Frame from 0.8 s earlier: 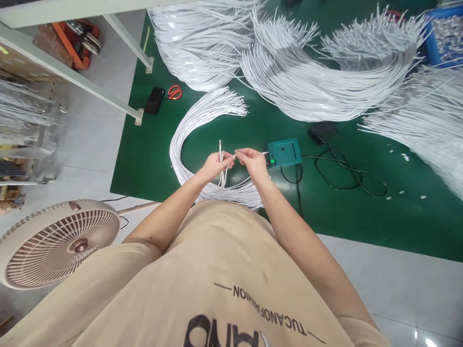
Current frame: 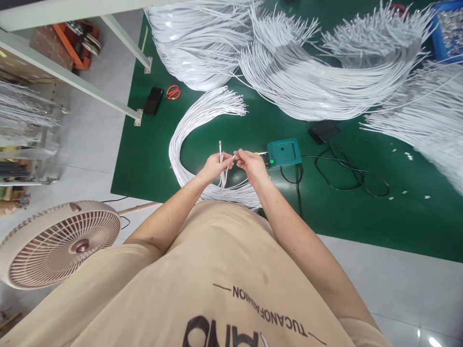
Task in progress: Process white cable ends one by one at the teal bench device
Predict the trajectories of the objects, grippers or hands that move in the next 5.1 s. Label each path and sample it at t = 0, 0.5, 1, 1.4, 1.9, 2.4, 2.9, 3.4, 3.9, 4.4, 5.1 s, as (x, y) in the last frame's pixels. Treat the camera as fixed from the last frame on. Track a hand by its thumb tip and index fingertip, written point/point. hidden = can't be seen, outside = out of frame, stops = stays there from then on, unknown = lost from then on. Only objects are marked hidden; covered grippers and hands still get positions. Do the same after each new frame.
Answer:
small bunch of white cables: (223, 170) (226, 169) (232, 167) (235, 168) (234, 170) (234, 169) (228, 167) (230, 171) (226, 172) stops
left hand: (236, 158)/(233, 161) (238, 158)/(234, 153) (241, 160)/(241, 152) (247, 159)/(245, 153) (245, 161)/(244, 156) (246, 161)/(243, 156) (240, 158)/(237, 156) (241, 165)/(240, 163) (238, 164)/(233, 158) (237, 161)/(233, 162) (237, 161)/(235, 166)
right hand: (237, 148)/(236, 154) (239, 155)/(236, 160) (254, 152)/(251, 149) (258, 154)/(253, 155) (257, 153)/(253, 154) (267, 149)/(270, 137) (234, 183)/(234, 188) (236, 150)/(236, 154) (236, 153)/(234, 159) (235, 153)/(234, 154) (236, 155)/(235, 155)

